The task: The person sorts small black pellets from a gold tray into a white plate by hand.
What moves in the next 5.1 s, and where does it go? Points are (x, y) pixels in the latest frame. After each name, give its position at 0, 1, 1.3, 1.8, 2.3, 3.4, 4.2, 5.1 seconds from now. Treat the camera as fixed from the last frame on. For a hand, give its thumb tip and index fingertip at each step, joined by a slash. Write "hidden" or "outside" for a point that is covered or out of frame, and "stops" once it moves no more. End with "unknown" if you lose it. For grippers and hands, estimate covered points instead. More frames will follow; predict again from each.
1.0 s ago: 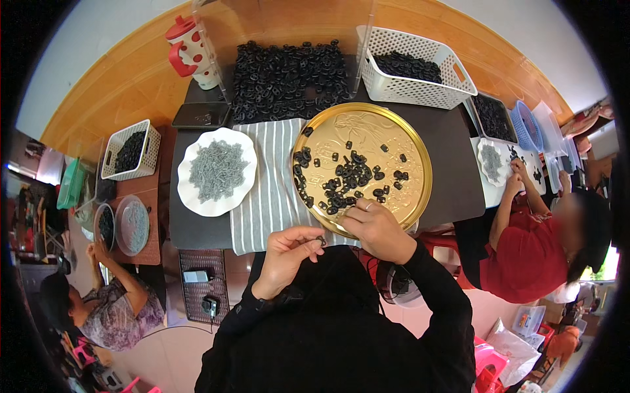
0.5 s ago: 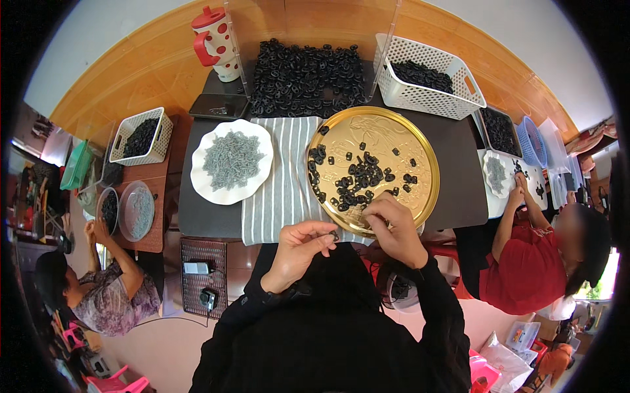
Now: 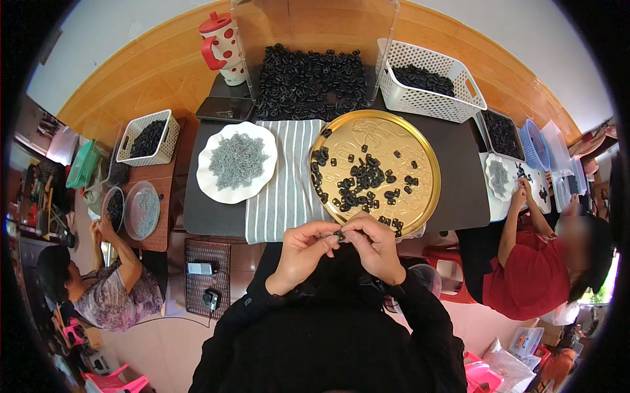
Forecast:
small black plastic insert: hidden hidden hidden hidden (377, 209) (339, 223) hidden hidden
right hand: (349, 233)/(344, 231) (389, 213)/(389, 211) (402, 206)/(399, 199) (390, 201)/(389, 194) (382, 208)/(382, 205) (344, 225)/(342, 220) (342, 237)/(339, 225) (345, 237)/(342, 223)

